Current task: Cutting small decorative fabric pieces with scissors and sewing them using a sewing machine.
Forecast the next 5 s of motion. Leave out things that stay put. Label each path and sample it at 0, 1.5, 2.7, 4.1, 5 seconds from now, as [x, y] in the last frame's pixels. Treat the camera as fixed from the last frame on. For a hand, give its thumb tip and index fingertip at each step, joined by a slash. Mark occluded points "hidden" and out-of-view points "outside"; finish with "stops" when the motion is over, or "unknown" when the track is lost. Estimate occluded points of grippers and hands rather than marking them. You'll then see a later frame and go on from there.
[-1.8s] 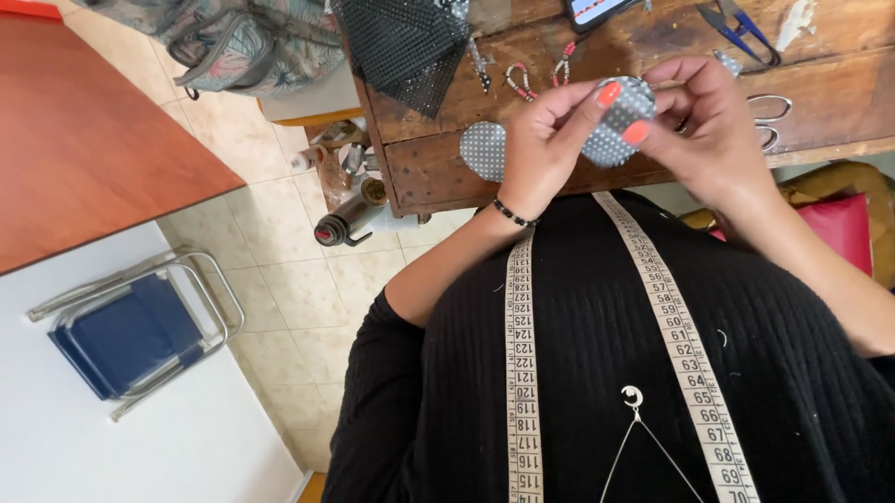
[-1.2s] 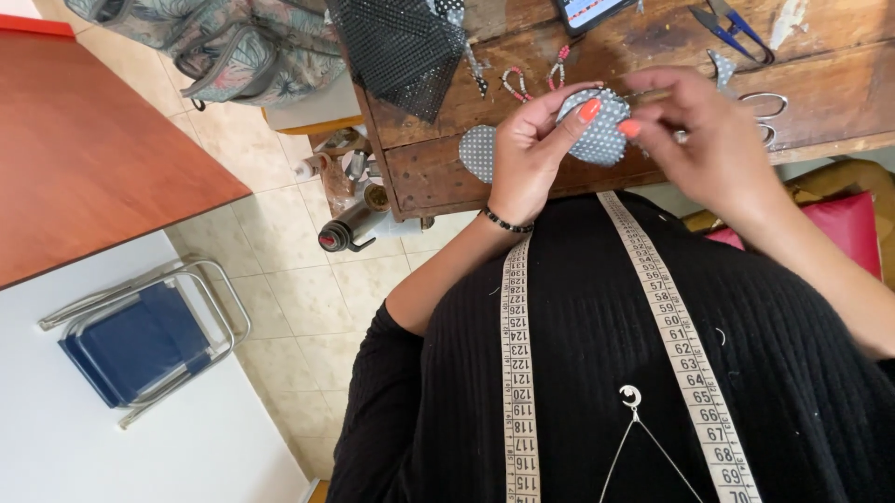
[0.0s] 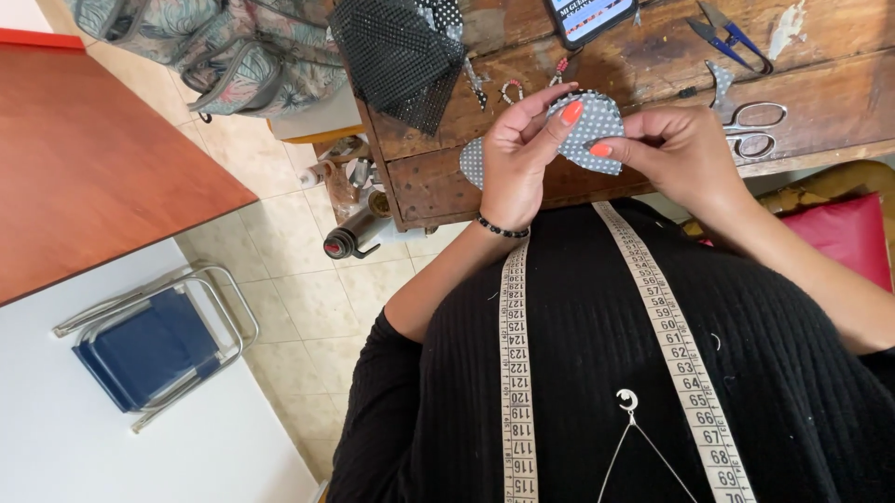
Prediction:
layered grey and black polka-dot fabric piece: [589, 133] [488, 180] [677, 170] [887, 127] outside
left hand: [568, 117]/[570, 87] [479, 168]/[477, 150] [679, 144]/[668, 122] [684, 205]/[672, 224] [619, 187]/[622, 168]
right hand: [596, 150]/[602, 149] [570, 140]/[557, 128] [701, 161]/[686, 126] outside outside

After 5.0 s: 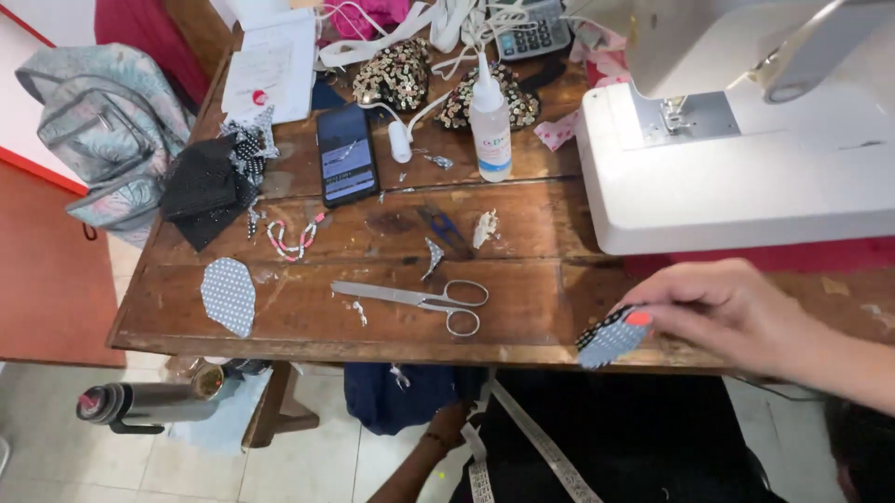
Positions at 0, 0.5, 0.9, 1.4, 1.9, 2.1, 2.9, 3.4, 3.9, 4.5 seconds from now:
layered grey and black polka-dot fabric piece: [613, 337] [649, 214] [624, 293] [529, 289] stops
left hand: [469, 432]/[477, 412] [643, 315]/[640, 202] [628, 293]/[626, 212] [625, 193]/[604, 152] [602, 136]/[617, 135] [635, 156]/[639, 167] [579, 165]/[598, 178] [671, 285]/[647, 276] [599, 138]/[657, 127] [615, 132]/[619, 128]
right hand: [643, 316]/[615, 309] [677, 193]/[664, 178] [646, 283]/[632, 266] [744, 156]/[733, 137] [703, 140]/[695, 124] [675, 155]/[673, 123] [669, 153]/[663, 124] [693, 166]/[678, 154] [776, 114]/[742, 117] [768, 109]/[764, 91]

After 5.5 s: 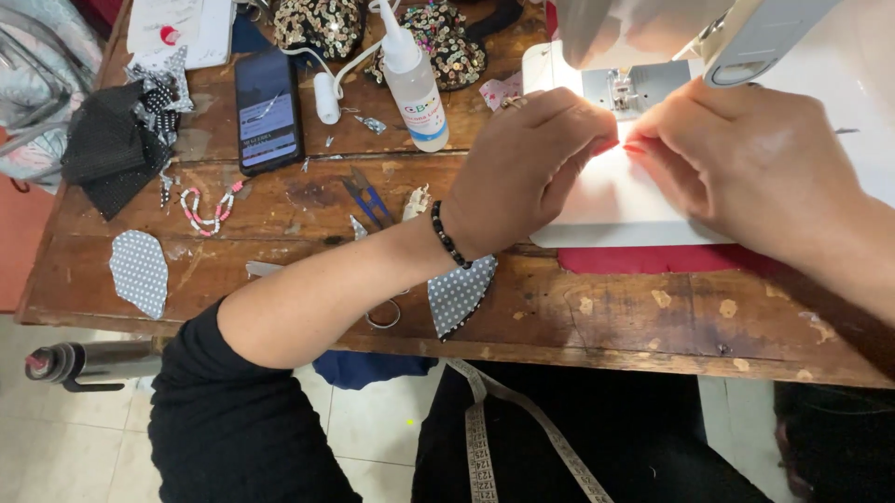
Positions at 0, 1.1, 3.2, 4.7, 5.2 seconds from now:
left hand: [596, 137]/[611, 134] [622, 100]/[602, 100] [586, 94]/[573, 122] unknown
right hand: [634, 144]/[653, 136] [876, 79]/[879, 52] unknown

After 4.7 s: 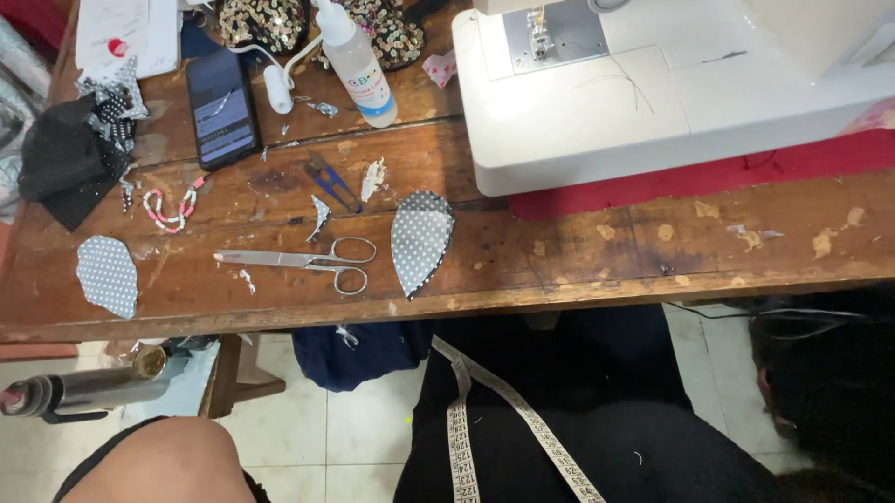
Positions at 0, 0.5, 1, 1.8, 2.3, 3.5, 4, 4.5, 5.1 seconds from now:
white sewing machine extension table: [566, 126] [566, 126] [566, 126] [562, 142] [431, 291] [258, 221] stops

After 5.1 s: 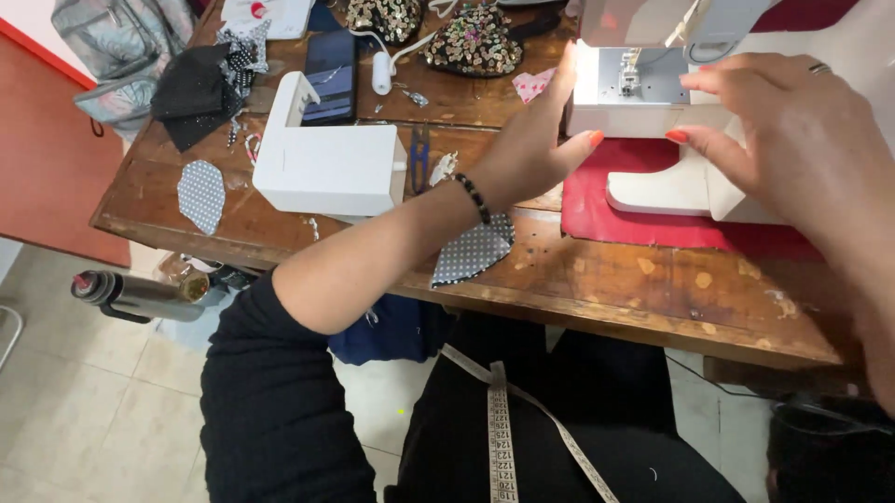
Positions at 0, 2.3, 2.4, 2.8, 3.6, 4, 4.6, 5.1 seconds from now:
metal bobbin case: hidden [612, 139] [591, 139] [549, 174] [529, 255] [520, 316] [561, 300] [592, 294]
bobbin with black thread: hidden hidden hidden [578, 147] [585, 158] [800, 227] [788, 263] [622, 295]
left hand: [598, 138]/[566, 43] [601, 143]/[585, 143] [581, 140]/[578, 133] [529, 136]/[547, 137] [530, 233]/[524, 231] [503, 310]/[493, 317] [544, 291]/[512, 291] [567, 287]/[534, 277]

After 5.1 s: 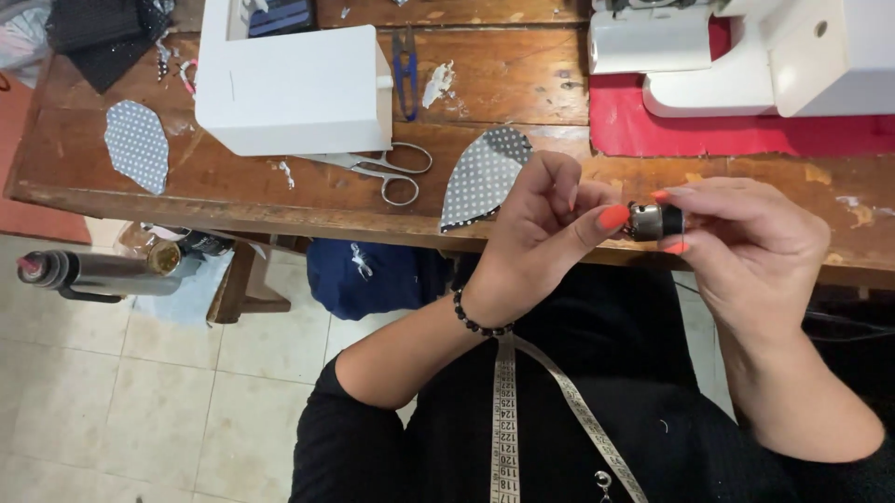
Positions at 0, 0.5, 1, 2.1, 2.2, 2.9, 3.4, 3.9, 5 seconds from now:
metal bobbin case: [643, 221] [652, 220] [686, 229] [654, 212] [654, 211] [643, 212] [380, 269] [228, 338] hidden
left hand: [612, 215]/[566, 208] [621, 224]/[569, 225] [654, 260]/[627, 240] [666, 229]/[675, 201] [663, 230]/[676, 198] [645, 228]/[672, 198] [377, 285]/[381, 254] [248, 343]/[218, 340] [606, 54]/[637, 65]
right hand: [664, 238]/[681, 201] [635, 266]/[666, 197] [683, 250]/[699, 209] [709, 259]/[703, 258] [719, 276]/[703, 269] [698, 262]/[696, 260] [583, 385]/[578, 372] [504, 153]/[488, 136] outside

